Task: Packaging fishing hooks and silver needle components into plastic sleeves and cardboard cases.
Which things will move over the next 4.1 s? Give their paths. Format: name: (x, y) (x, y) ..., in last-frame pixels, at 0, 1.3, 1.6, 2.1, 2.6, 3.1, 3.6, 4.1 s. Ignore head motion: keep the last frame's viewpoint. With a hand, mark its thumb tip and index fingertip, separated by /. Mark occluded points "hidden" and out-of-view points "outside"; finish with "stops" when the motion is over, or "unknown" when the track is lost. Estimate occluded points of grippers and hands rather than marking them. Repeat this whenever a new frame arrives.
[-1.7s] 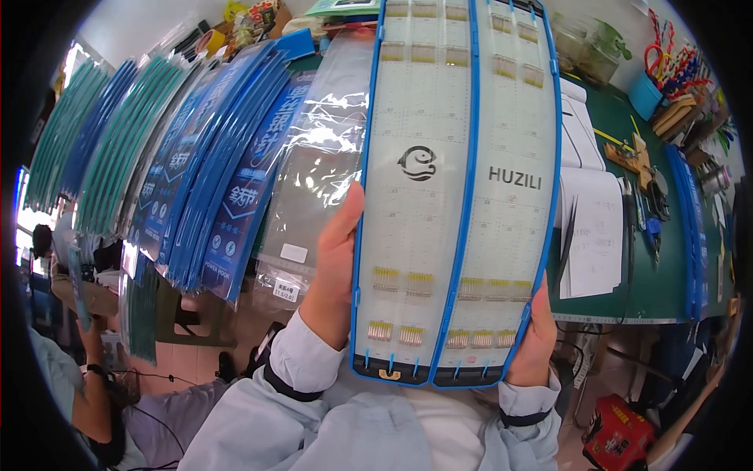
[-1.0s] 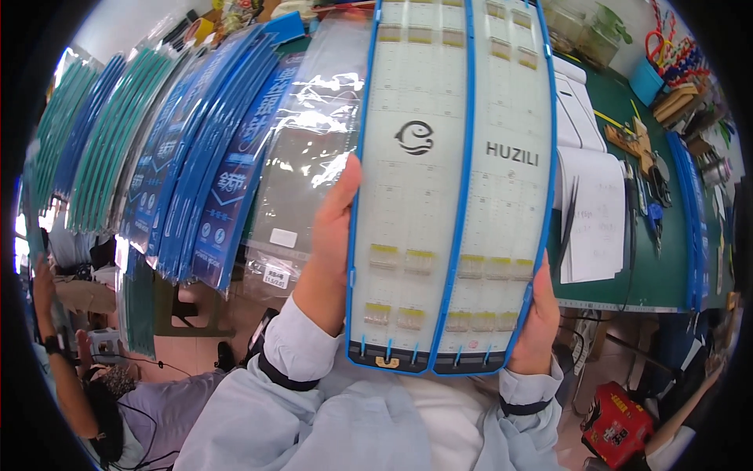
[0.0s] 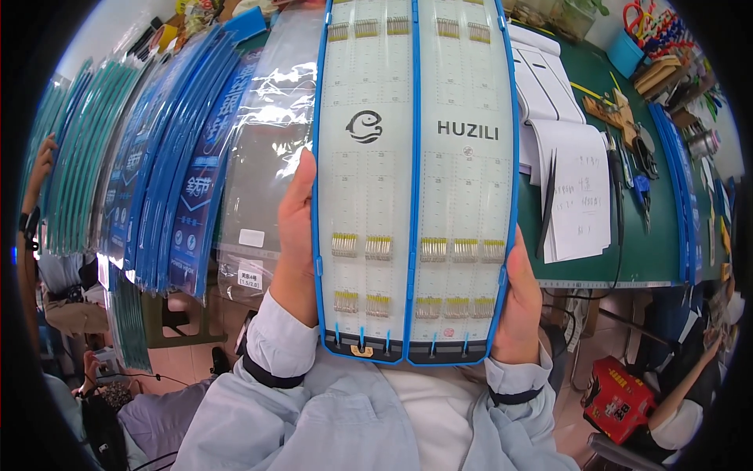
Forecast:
blue fishing hook case: (415, 146) (416, 146) (415, 146) (419, 145) (417, 144) (419, 146) (436, 130) (425, 160)

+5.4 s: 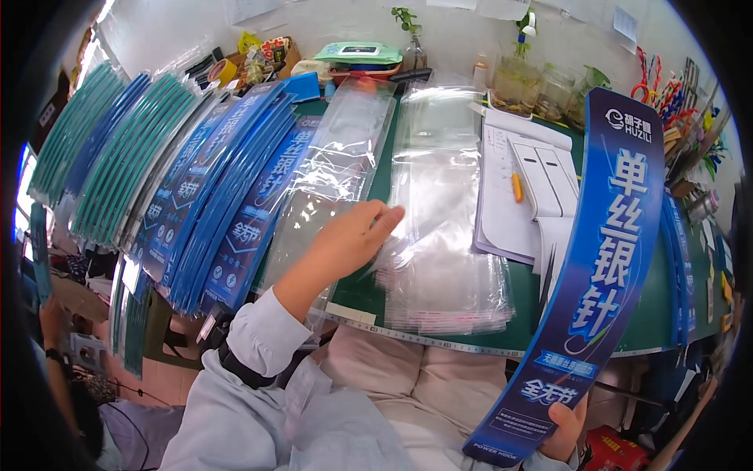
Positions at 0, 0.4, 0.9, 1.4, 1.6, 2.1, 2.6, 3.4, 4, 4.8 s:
blue fishing hook case: (598, 283) (591, 285) (575, 291) (583, 302) (556, 311) (528, 318) (517, 312) (504, 299) (511, 291) (491, 242)
clear plastic sleeve: (435, 200) (435, 200) (429, 190) (446, 176) (441, 161) (447, 142) (453, 130) (457, 116) (478, 120) (482, 159)
left hand: (397, 215)/(385, 220) (385, 252)/(354, 220) (393, 219)/(385, 214) (468, 207)/(483, 211) (471, 180)/(481, 178) (469, 159)/(473, 151) (477, 150)/(478, 133) (461, 145)/(477, 157) (480, 159)/(488, 171) (497, 249)/(502, 234)
right hand: (557, 402)/(565, 359) (548, 405)/(558, 362) (542, 405)/(553, 362) (543, 417)/(556, 376) (529, 424)/(545, 384) (522, 415)/(532, 375) (515, 414)/(512, 379) (512, 408)/(509, 369) (514, 405)/(515, 363) (518, 365)/(504, 331)

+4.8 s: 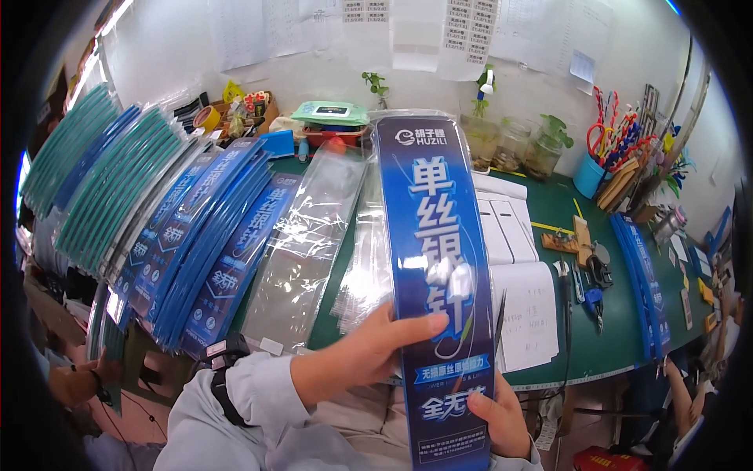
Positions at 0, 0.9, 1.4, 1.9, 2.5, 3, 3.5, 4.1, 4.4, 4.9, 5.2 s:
blue fishing hook case: (440, 292) (406, 242) (408, 278) (412, 274) (411, 275) (406, 274) (390, 282) (395, 275) stops
clear plastic sleeve: (428, 224) (406, 237) (408, 278) (412, 278) (411, 280) (406, 280) (389, 286) (395, 279) stops
left hand: (440, 298)/(450, 285) (365, 219)/(439, 215) (373, 315)/(422, 328) (368, 404)/(376, 406) (370, 408)/(374, 416) (353, 403)/(352, 409) (328, 395)/(321, 390) (351, 390)/(363, 387) (343, 389)/(364, 384) (357, 384)/(350, 380) (355, 368)/(347, 368)
right hand: (471, 395)/(460, 369) (412, 456)/(500, 376) (392, 415)/(419, 364) (420, 393)/(434, 361) (377, 418)/(383, 411) (458, 438)/(470, 433) (536, 410)/(542, 412) (408, 399)/(407, 391) (421, 399)/(413, 388) (409, 392)/(417, 388) (417, 376)/(426, 380)

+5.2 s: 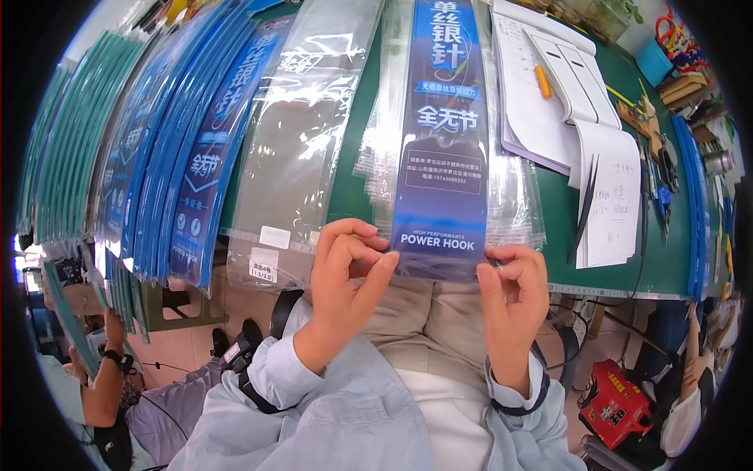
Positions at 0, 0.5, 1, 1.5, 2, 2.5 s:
blue fishing hook case: (446, 113) (443, 110) (442, 112) (448, 93) (446, 82) (416, 87)
clear plastic sleeve: (446, 115) (443, 113) (442, 112) (448, 93) (446, 78) (416, 82)
left hand: (391, 259)/(380, 261) (390, 248)/(376, 248) (393, 274)/(394, 229) (418, 282)/(374, 209) (439, 241)/(476, 234) outside
right hand: (479, 269)/(491, 275) (488, 254)/(492, 251) (496, 286)/(494, 250) (479, 304)/(510, 249) (494, 316)/(508, 275) unknown

